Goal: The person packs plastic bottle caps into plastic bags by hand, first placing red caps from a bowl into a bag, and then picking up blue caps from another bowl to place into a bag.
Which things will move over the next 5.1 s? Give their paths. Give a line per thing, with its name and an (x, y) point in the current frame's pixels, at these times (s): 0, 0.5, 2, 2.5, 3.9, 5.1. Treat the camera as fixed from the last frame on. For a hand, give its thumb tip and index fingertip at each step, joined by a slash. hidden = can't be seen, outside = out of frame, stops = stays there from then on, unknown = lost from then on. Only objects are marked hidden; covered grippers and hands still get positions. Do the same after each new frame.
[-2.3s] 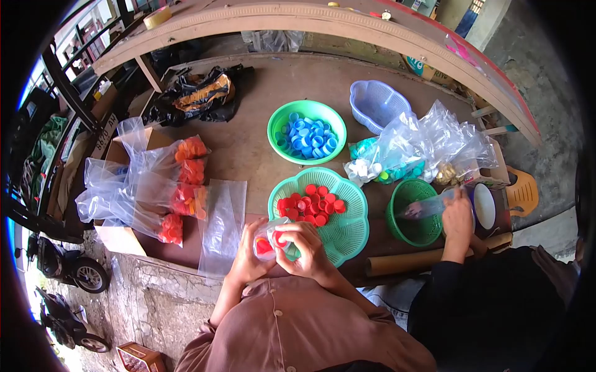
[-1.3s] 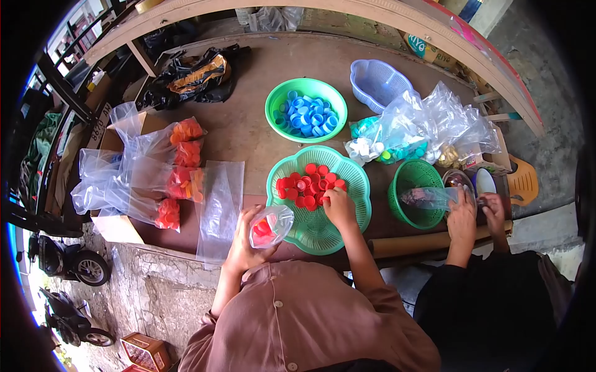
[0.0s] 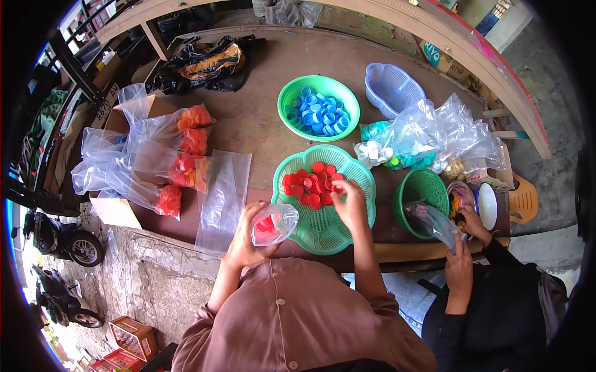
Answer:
clear plastic bag with red caps: (272, 225) (270, 225) (269, 225) (233, 202) (253, 145) (252, 156)
left hand: (277, 242)/(263, 203) (274, 241)/(261, 203) (273, 241)/(259, 203) (232, 210)/(202, 158) (267, 179)/(264, 167) (265, 181)/(263, 167)
right hand: (333, 193)/(335, 183) (318, 200)/(320, 197) (327, 211)/(332, 211) (325, 210)/(332, 201) (282, 186)/(288, 158) (289, 187)/(288, 170)

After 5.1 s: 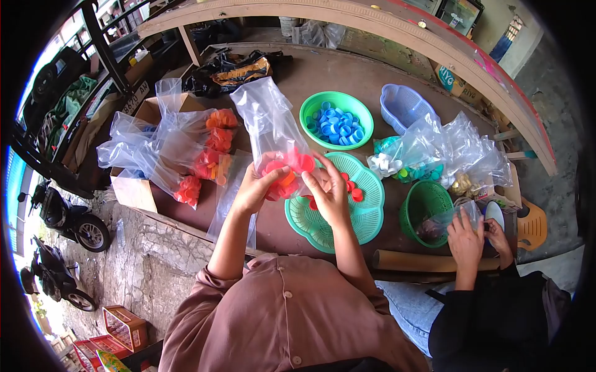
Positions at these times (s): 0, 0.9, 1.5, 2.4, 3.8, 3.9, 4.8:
clear plastic bag with red caps: (276, 144) (277, 147) (270, 149) (254, 154) (318, 159) (317, 161) (325, 164)
left hand: (284, 167)/(284, 157) (289, 173)/(284, 160) (290, 176)/(289, 159) (288, 188)/(287, 160) (296, 184)/(298, 171) (299, 187)/(300, 173) (307, 209)/(303, 171)
right hand: (305, 172)/(306, 159) (303, 181)/(305, 160) (303, 182)/(305, 163) (301, 194)/(308, 171) (307, 184)/(312, 168) (301, 189)/(306, 172) (319, 174)/(320, 165)

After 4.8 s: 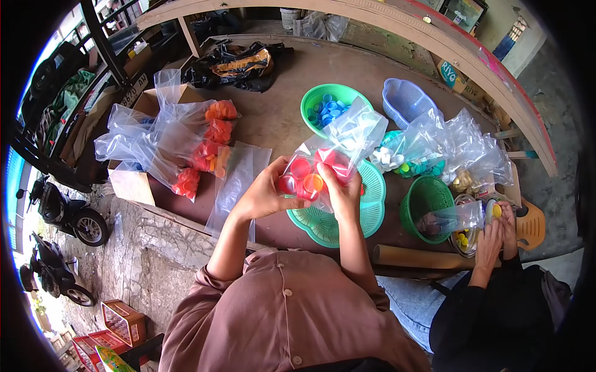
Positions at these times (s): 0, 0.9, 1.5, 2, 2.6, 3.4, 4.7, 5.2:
clear plastic bag with red caps: (328, 156) (332, 158) (333, 159) (331, 163) (271, 196) (282, 199) stops
left hand: (308, 202)/(304, 164) (307, 202)/(286, 136) (297, 199)/(279, 133) (294, 184)/(273, 129) (278, 207)/(270, 183) (289, 213)/(284, 183) (292, 213)/(286, 180) (294, 220)/(285, 193)
right hand: (321, 166)/(322, 157) (320, 168)/(322, 156) (325, 168)/(328, 156) (319, 173)/(320, 161) (340, 202)/(342, 193) (288, 199)/(296, 189) (280, 224)/(283, 188) (322, 177)/(322, 170)

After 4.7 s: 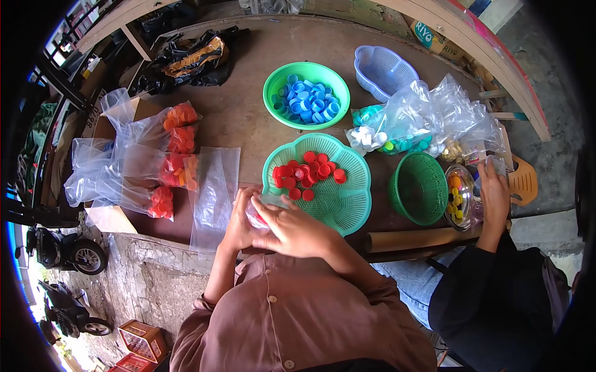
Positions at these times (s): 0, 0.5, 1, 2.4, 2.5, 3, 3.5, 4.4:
handful of red bottle caps: hidden hidden hidden (283, 173) (285, 175) (288, 197) (262, 212) (263, 210)
left hand: (271, 222)/(258, 189) (275, 230)/(260, 201) (277, 232)/(264, 195) (268, 233)/(254, 200) (267, 233)/(252, 199) (274, 231)/(262, 195) (273, 228)/(261, 197) (269, 231)/(257, 197)
right hand: (260, 242)/(256, 202) (295, 185)/(294, 177) (304, 187)/(305, 181) (284, 177)/(286, 166) (287, 178)/(288, 167) (279, 206)/(283, 197) (257, 222)/(260, 211) (266, 218)/(262, 203)

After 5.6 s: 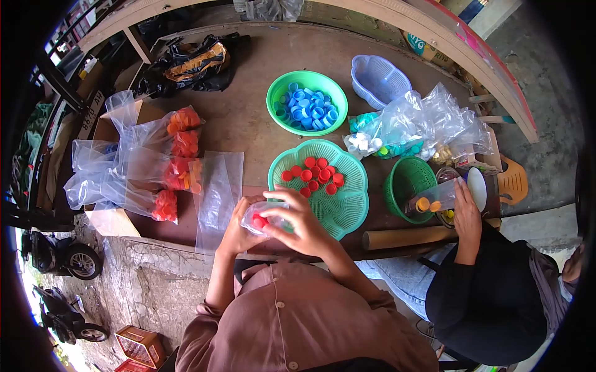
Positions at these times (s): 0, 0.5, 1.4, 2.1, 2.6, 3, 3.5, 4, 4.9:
handful of red bottle caps: hidden hidden hidden hidden hidden hidden (330, 185) (304, 208) hidden
right hand: (270, 224)/(269, 216) (306, 190)/(308, 189) (265, 215)/(265, 197) (287, 202)/(283, 191) (326, 196)/(327, 189) (278, 222)/(275, 216) (327, 190)/(328, 178) (299, 204)/(293, 195) (311, 188)/(316, 178)

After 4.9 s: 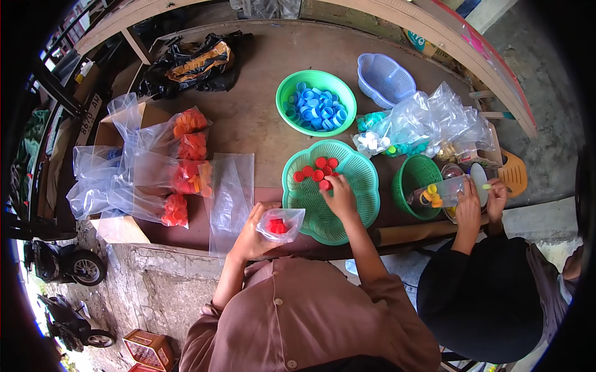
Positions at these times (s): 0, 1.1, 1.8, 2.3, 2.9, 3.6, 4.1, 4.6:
red bottle cap: (325, 185) (329, 188) (334, 177) (295, 211) hidden hidden hidden hidden
right hand: (324, 188)/(329, 179) (326, 190)/(331, 183) (331, 181)/(335, 173) (296, 217)/(298, 209) (320, 183)/(325, 180) (325, 173)/(325, 171) (321, 189)/(323, 184) (321, 182)/(328, 178)

